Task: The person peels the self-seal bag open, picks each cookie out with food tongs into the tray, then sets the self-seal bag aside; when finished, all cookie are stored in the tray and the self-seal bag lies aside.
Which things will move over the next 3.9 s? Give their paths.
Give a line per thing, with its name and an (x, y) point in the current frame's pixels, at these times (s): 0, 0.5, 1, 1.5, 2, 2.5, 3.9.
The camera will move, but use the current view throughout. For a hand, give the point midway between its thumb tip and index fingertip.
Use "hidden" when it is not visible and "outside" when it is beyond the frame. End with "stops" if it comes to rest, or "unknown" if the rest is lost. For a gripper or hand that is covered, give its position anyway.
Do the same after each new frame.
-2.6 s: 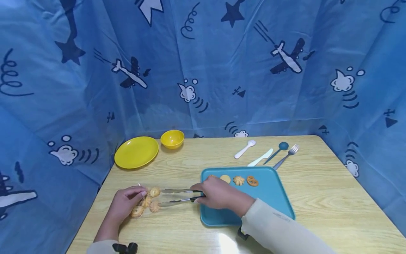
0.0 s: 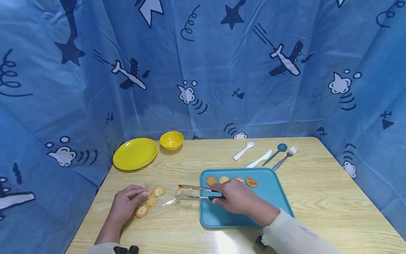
metal tongs with black handle: (203, 193) (220, 189) (272, 182) (288, 187) (270, 190) (215, 192) (181, 191)
shell-shaped cookie: (179, 191) (196, 186) (247, 172) (265, 178) (266, 182) stops
right hand: (210, 191) (228, 189) (276, 183) (294, 190) (275, 191) (223, 192) (190, 189)

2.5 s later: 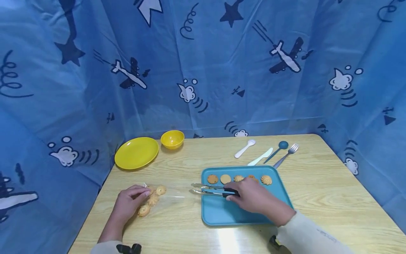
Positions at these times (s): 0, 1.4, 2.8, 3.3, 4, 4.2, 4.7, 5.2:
metal tongs with black handle: (216, 190) (182, 190) (217, 193) (242, 197) (244, 198) (233, 192) (196, 193) (177, 196)
ridged ring cookie: (160, 190) (161, 189) (194, 190) (219, 193) (220, 197) stops
right hand: (223, 190) (191, 187) (224, 191) (249, 196) (249, 197) (240, 192) (203, 190) (186, 192)

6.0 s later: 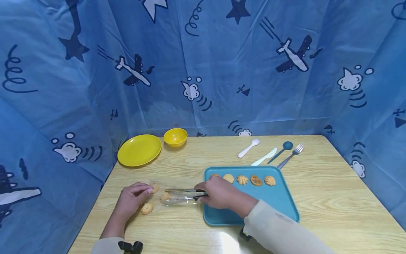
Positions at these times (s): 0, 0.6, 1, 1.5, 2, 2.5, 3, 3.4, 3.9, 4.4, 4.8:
metal tongs with black handle: (187, 195) (192, 194) (195, 189) (208, 188) (211, 190) (204, 191) (203, 195) (206, 193) (257, 194) (263, 201) (261, 199)
flower-shaped cookie: (166, 197) (171, 197) (171, 191) (183, 199) (183, 199) (183, 199) (181, 198) (185, 193) (234, 190) (238, 196) (239, 192)
right hand: (196, 191) (200, 191) (203, 188) (218, 186) (219, 188) (211, 189) (211, 192) (215, 191) (263, 194) (269, 201) (271, 200)

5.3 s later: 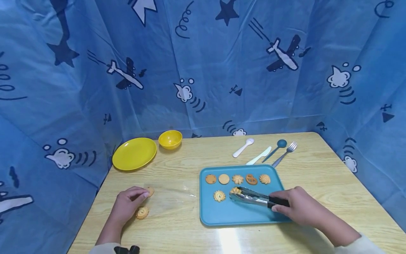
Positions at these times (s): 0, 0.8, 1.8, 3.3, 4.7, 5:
metal tongs with black handle: (260, 200) (211, 190) (168, 192) (200, 193) (275, 199) (276, 200)
round golden-brown cookie: (150, 191) (150, 191) (150, 191) (179, 193) (250, 192) (250, 194)
right hand: (265, 198) (220, 189) (177, 190) (207, 192) (282, 200) (281, 200)

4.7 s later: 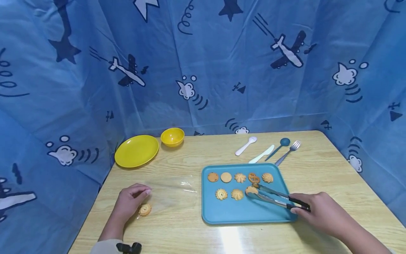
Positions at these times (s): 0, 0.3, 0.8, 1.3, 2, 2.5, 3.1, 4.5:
metal tongs with black handle: (278, 198) (279, 200) (230, 190) (186, 194) (166, 199) (163, 200) (197, 190) (230, 187)
ridged ring cookie: (145, 210) (145, 210) (145, 210) (145, 210) (145, 210) (143, 205) (175, 192) (207, 185)
right hand: (285, 199) (284, 199) (238, 190) (195, 190) (177, 193) (175, 194) (207, 188) (239, 186)

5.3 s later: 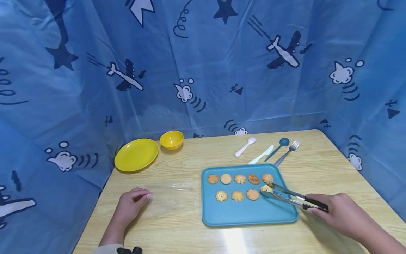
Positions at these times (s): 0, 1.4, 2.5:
metal tongs with black handle: (293, 198) (332, 179) (329, 183)
right hand: (300, 200) (334, 182) (331, 190)

